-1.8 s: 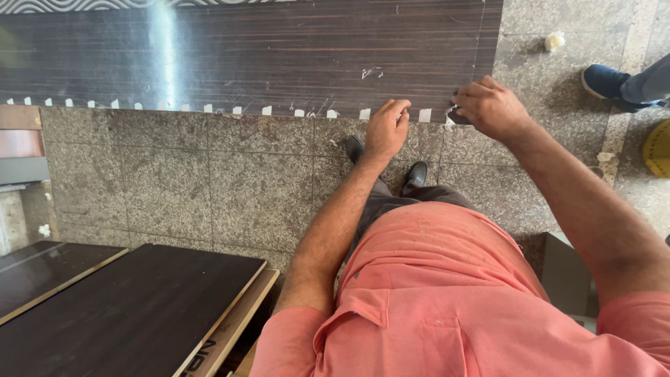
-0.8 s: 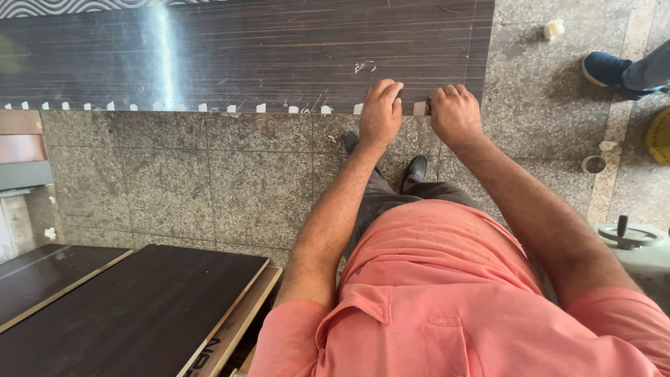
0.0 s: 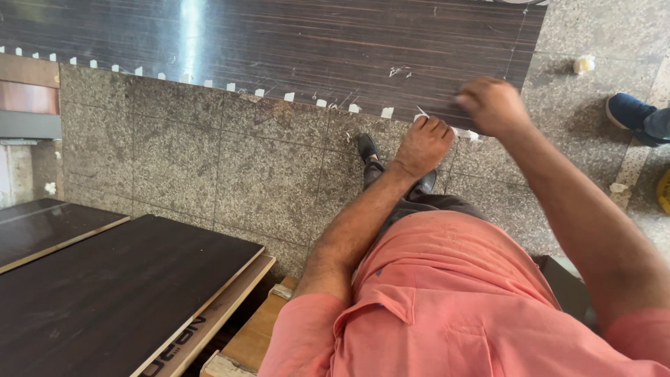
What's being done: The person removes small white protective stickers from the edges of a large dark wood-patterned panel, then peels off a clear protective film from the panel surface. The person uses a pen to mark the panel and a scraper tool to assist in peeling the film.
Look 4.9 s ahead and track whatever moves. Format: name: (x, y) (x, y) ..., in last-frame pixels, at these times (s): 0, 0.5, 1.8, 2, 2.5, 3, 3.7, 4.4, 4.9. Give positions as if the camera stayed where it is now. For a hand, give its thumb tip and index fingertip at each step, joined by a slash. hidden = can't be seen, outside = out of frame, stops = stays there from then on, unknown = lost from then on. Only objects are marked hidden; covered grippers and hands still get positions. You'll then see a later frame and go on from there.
small dark metal scraper blade: (459, 102) (416, 115) (365, 104) (366, 114) hidden hidden hidden hidden hidden
short clear film strip with white stickers: (461, 133) (442, 137) (452, 132) (454, 132) (402, 127) (416, 150) (377, 167) (415, 153) (353, 124)
left hand: (445, 142)/(444, 135) (411, 129)/(414, 122) (351, 111)/(359, 100) (356, 127)/(360, 124) (371, 145)/(378, 133) (402, 144)/(404, 140) (363, 171)/(366, 168) (385, 141)/(390, 137) (345, 127)/(347, 119)
right hand: (456, 103)/(462, 99) (427, 119)/(430, 122) (376, 117)/(382, 118) (375, 128)/(381, 128) (432, 140)/(442, 122) (427, 167)/(423, 166) (500, 147)/(493, 149) (456, 173)/(453, 172) (348, 138)/(352, 128)

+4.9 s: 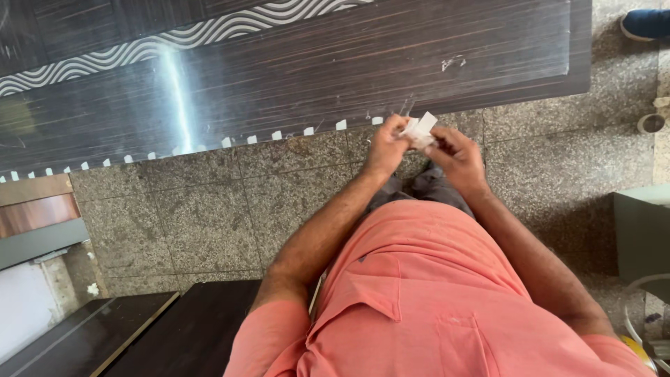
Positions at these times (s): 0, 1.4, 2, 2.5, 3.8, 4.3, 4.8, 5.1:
short clear film strip with white stickers: (419, 131) (352, 69) (341, 90) (330, 117) (331, 123) (352, 135) (345, 133) (344, 134)
left hand: (414, 137)/(413, 129) (362, 90)/(355, 68) (355, 91)/(343, 91) (340, 112)/(335, 99) (345, 118)/(339, 102) (368, 134)/(368, 117) (358, 129)/(356, 112) (358, 132)/(355, 115)
right hand: (430, 147)/(430, 136) (398, 120)/(412, 102) (409, 111)/(416, 104) (414, 110)/(418, 107) (421, 108)/(419, 106) (396, 130)/(404, 104) (396, 126)/(403, 109) (394, 123)/(401, 108)

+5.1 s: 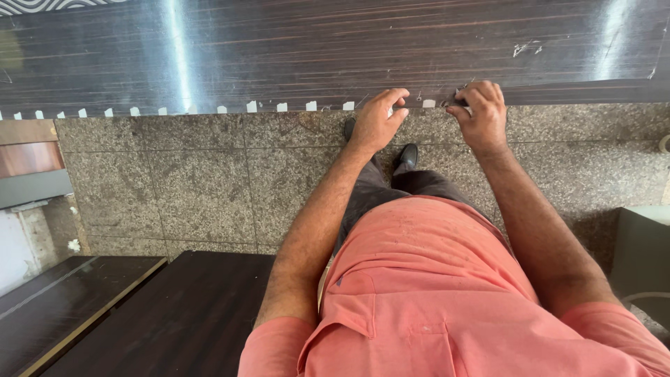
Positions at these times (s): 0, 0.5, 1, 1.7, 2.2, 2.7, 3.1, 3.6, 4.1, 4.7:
small dark metal scraper blade: (460, 99) (451, 97) (453, 90) (433, 97) (443, 94) (445, 92) (433, 87) (474, 60) (427, 93) (425, 104)
short clear film strip with white stickers: (390, 111) (385, 109) (385, 106) (387, 113) (385, 112) (374, 113) (369, 117) (358, 123) (369, 104) (353, 87)
left hand: (406, 111)/(406, 92) (398, 111)/(397, 93) (399, 106)/(398, 88) (402, 112)/(402, 94) (399, 113)/(398, 96) (390, 113)/(389, 97) (385, 115)/(382, 99) (373, 119)/(371, 104) (384, 104)/(385, 88) (365, 93)/(373, 78)
right hand: (448, 106)/(461, 91) (461, 87)/(467, 88) (454, 89)/(458, 88) (432, 100)/(440, 100) (437, 92)/(447, 97) (447, 87)/(445, 85) (438, 93)/(432, 88) (460, 60)/(461, 70) (434, 94)/(440, 96) (429, 103)/(437, 104)

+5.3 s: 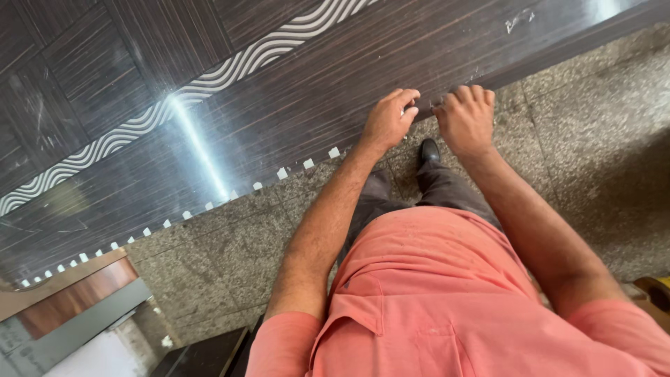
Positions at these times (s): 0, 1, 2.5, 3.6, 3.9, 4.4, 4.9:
small dark metal scraper blade: (437, 106) (472, 87) (370, 118) (333, 140) (331, 141) (328, 148) (302, 157)
long clear film strip with white stickers: hidden (441, 109) (418, 119) (373, 139) (370, 145) (339, 148) (338, 154)
left hand: (417, 109)/(419, 92) (434, 118)/(435, 113) (410, 134)/(405, 127) (371, 154)/(364, 146) (341, 165)/(335, 154) (328, 163)/(327, 155) (328, 181)/(323, 170)
right hand: (439, 107)/(449, 104) (464, 90)/(464, 85) (374, 132)/(386, 115) (339, 149)/(355, 135) (343, 144)/(352, 142) (338, 150)/(340, 147) (309, 162)/(315, 157)

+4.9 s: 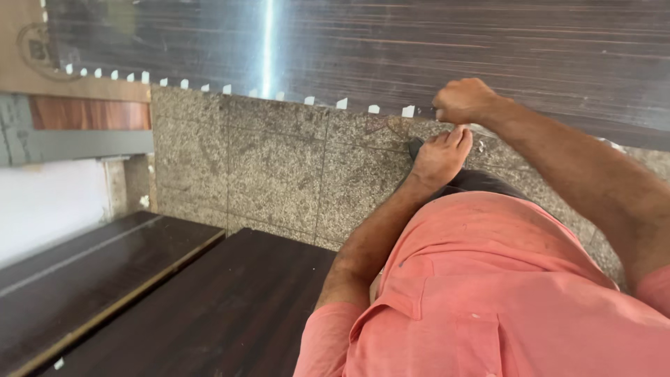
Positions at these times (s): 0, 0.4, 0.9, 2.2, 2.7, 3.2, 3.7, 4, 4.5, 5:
small dark metal scraper blade: (434, 111) (429, 112) (397, 108) (346, 96) (329, 85) (300, 94) (288, 80) (269, 85) (262, 93) (232, 83)
long clear film strip with white stickers: (476, 129) (602, 145) (563, 145) (507, 124) (448, 121) (426, 123) (402, 121) (381, 118) (374, 115) (343, 116)
left hand: (456, 149)/(461, 135) (418, 122)/(428, 109) (424, 140)/(426, 128) (325, 114)/(329, 96) (328, 123)/(329, 120) (283, 107)/(286, 92) (293, 116)/(294, 111) (280, 122)/(282, 112) (251, 98)/(256, 93) (239, 115)/(240, 108)
right hand: (440, 120)/(446, 118) (443, 126)/(450, 126) (401, 122)/(415, 114) (357, 115)/(360, 113) (322, 96)/(343, 94) (311, 106)/(315, 105) (281, 89)/(300, 90) (272, 100)/(281, 98) (268, 102)/(277, 102) (241, 98)/(244, 95)

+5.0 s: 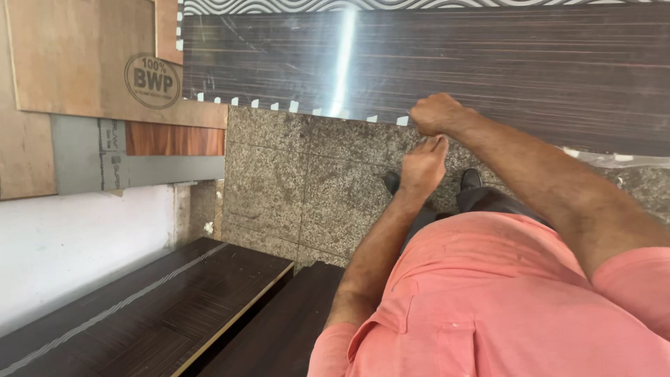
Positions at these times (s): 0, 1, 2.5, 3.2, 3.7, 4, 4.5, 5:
small dark metal scraper blade: (411, 116) (375, 115) (332, 115) (301, 105) (282, 107) (277, 105) (272, 103) (258, 100)
long clear film strip with white stickers: (597, 158) (535, 150) (469, 140) (389, 132) (404, 139) (399, 133) stops
left hand: (434, 153)/(437, 145) (377, 146)/(378, 135) (327, 124)/(332, 122) (281, 113)/(289, 100) (290, 127)/(291, 122) (258, 117)/(259, 108) (262, 122)/(265, 117) (233, 107)/(235, 93)
right hand: (422, 133)/(424, 129) (380, 129)/(390, 127) (330, 122)/(340, 116) (308, 123)/(314, 120) (283, 111)/(302, 108) (281, 112)/(287, 112) (269, 109)/(283, 109) (259, 107)/(264, 101)

